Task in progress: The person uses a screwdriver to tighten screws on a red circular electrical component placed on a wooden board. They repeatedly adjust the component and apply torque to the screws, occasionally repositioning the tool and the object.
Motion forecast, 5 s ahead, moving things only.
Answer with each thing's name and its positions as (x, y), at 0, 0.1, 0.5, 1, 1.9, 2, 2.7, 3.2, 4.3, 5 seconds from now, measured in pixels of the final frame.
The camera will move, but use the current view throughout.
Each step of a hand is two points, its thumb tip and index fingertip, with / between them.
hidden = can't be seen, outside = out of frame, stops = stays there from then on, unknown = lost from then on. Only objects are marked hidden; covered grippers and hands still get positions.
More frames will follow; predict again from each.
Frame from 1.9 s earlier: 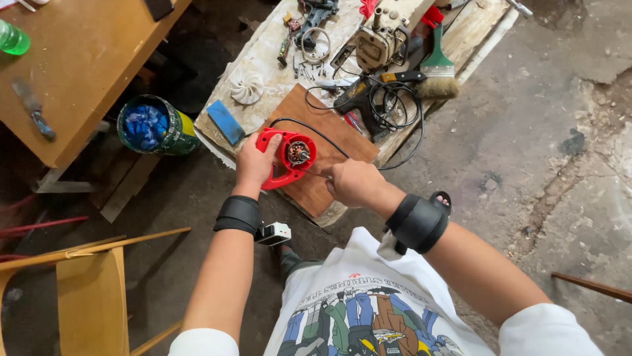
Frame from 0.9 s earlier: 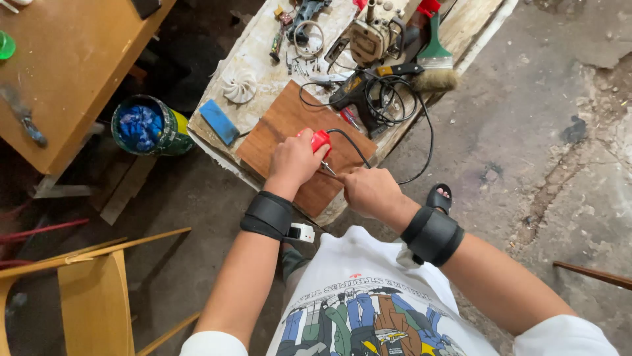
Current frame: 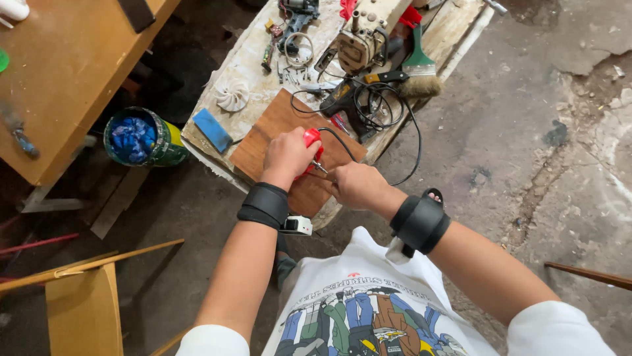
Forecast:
red motor housing with handle and black cord: (311, 148) (311, 148) (310, 147) (311, 143) (306, 146) (304, 146) (298, 148) (298, 148) (285, 150) (281, 153)
green-handled screwdriver: (327, 179) (330, 179) (324, 190) (327, 174) (313, 170) (312, 170) (325, 175) (323, 173) stops
left hand: (320, 142)/(303, 141) (320, 141)/(303, 139) (317, 137)/(300, 137) (319, 130)/(303, 128) (312, 130)/(298, 132) (310, 131)/(296, 130) (301, 129)/(288, 132) (301, 129)/(288, 135) (279, 127)/(277, 137) (270, 131)/(270, 142)
right hand: (328, 188)/(328, 183) (330, 187)/(328, 182) (340, 200)/(341, 201) (341, 190)/(336, 183) (312, 192)/(313, 177) (320, 185)/(313, 173) (317, 184)/(320, 176) (326, 180)/(320, 171) (332, 177)/(327, 166) (328, 177)/(323, 166)

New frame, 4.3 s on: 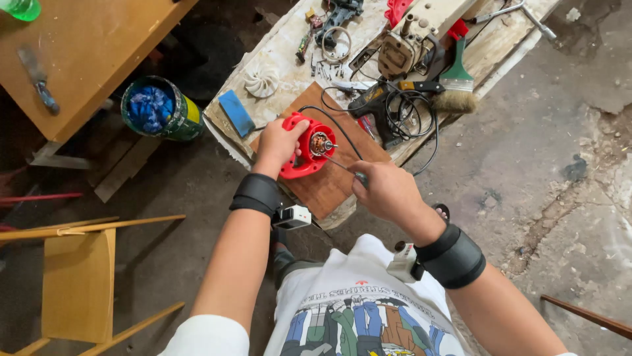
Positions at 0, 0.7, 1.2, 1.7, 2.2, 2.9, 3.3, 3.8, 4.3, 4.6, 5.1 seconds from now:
red motor housing with handle and black cord: (308, 145) (304, 149) (305, 154) (305, 158) (317, 161) (307, 164) (314, 167) (325, 160) (307, 149) (311, 136) (318, 148)
green-handled screwdriver: (354, 173) (349, 172) (344, 175) (344, 181) (331, 180) (325, 179) (328, 177) (347, 177) (352, 175) (354, 176) (340, 168)
left hand: (306, 122)/(302, 131) (296, 124)/(294, 135) (297, 133)/(295, 141) (295, 145)/(293, 146) (316, 144)/(310, 142) (287, 150)/(285, 148) (320, 153)/(310, 133) (320, 144)/(305, 123) (310, 147)/(297, 132) (323, 123)/(311, 113) (324, 115)/(310, 117)
right hand: (355, 181)/(352, 169) (351, 181)/(347, 169) (345, 178)/(339, 175) (347, 190)/(342, 180) (337, 197)/(335, 186) (332, 195)/(328, 181) (337, 191)/(333, 182) (351, 189)/(348, 175) (352, 183)/(352, 172) (356, 185)/(354, 172) (343, 180)/(336, 168)

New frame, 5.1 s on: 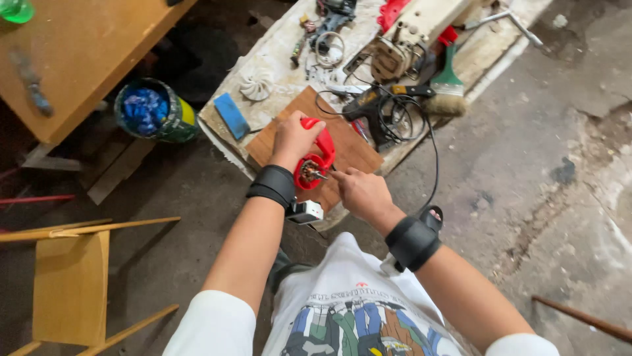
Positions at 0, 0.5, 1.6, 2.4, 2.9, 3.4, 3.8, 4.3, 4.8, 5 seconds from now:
green-handled screwdriver: (338, 175) (347, 178) (355, 183) (339, 184) (342, 180) (341, 182) (331, 186) stops
left hand: (322, 123)/(308, 124) (314, 135)/(305, 116) (318, 140)/(311, 122) stops
right hand: (341, 187)/(334, 175) (351, 189)/(345, 178) (358, 191)/(349, 182) (343, 193)/(339, 183) (345, 188)/(343, 181) (342, 188)/(338, 183) (335, 196)/(327, 186) stops

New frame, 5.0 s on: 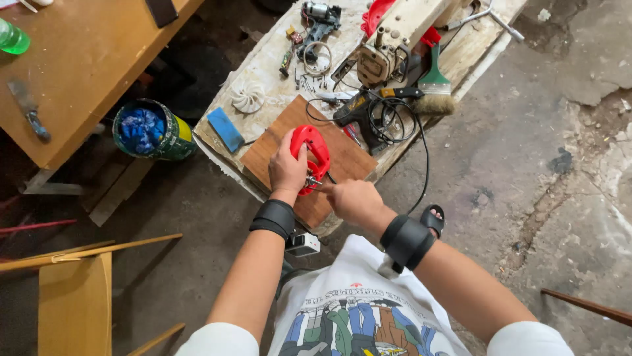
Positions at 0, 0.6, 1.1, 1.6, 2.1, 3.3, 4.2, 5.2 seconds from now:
green-handled screwdriver: (326, 191) (362, 176) (347, 173) (333, 171) (333, 171) (341, 186) (330, 180) (329, 195)
left hand: (304, 145)/(294, 127) (303, 139)/(293, 124) (306, 143)/(295, 125) (305, 142)/(295, 124) (298, 135)/(295, 123) (296, 134)/(291, 128) (300, 138)/(294, 129) (311, 142)/(301, 142)
right hand: (330, 199)/(320, 191) (361, 184)/(359, 176) (338, 178)/(340, 174) (340, 181)/(332, 174) (338, 177)/(330, 172) (343, 193)/(338, 185) (338, 193)/(334, 184) (340, 208)/(330, 197)

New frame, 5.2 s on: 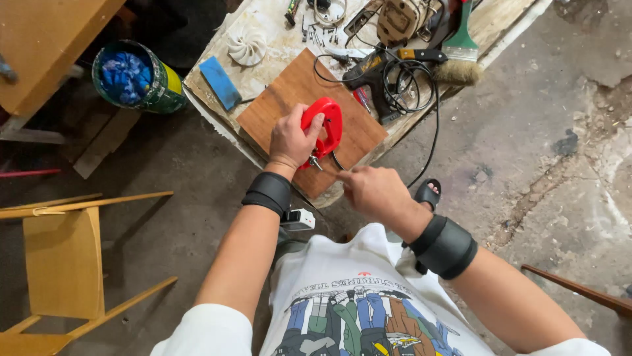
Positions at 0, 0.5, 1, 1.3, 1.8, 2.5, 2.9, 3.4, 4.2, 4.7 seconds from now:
green-handled screwdriver: (338, 175) (335, 165) (340, 165) (351, 163) (337, 161) (335, 158) (344, 155) (345, 160) (339, 159) (364, 197)
left hand: (322, 114)/(311, 113) (321, 112)/(310, 109) (321, 111)/(310, 111) (318, 109)/(311, 110) (319, 114)/(311, 112) (319, 113)/(311, 112) (317, 110)/(309, 112) (319, 110)/(310, 111) (319, 111)/(312, 110) (314, 100)/(308, 104)
right hand: (349, 191)/(339, 177) (346, 183)/(339, 169) (349, 177)/(342, 166) (361, 178)/(356, 168) (344, 175)/(338, 166) (343, 172)/(338, 165) (347, 169)/(352, 150) (355, 176)/(349, 158) (345, 171)/(341, 160) (373, 207)/(361, 192)

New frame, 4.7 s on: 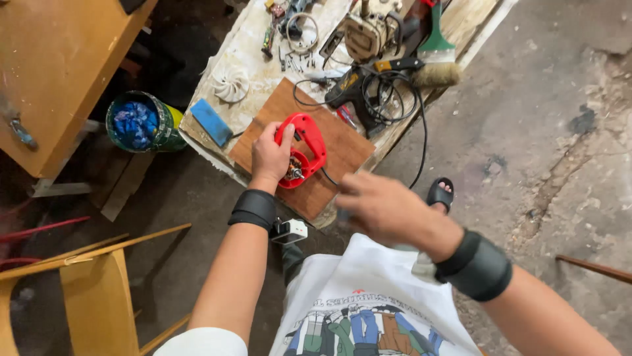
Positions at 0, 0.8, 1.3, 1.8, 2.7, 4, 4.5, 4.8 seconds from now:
red motor housing with handle and black cord: (300, 150) (317, 144) (296, 149) (279, 154) (315, 152) (295, 142) stops
green-handled screwdriver: (343, 213) (523, 35) outside outside outside (370, 146) (344, 153) (338, 167)
left hand: (292, 124)/(289, 129) (307, 126)/(302, 127) unknown
right hand: (354, 222)/(339, 208) (409, 169)/(399, 152) outside outside outside (375, 149)/(374, 138) (353, 159)/(357, 148) (344, 176)/(339, 160)

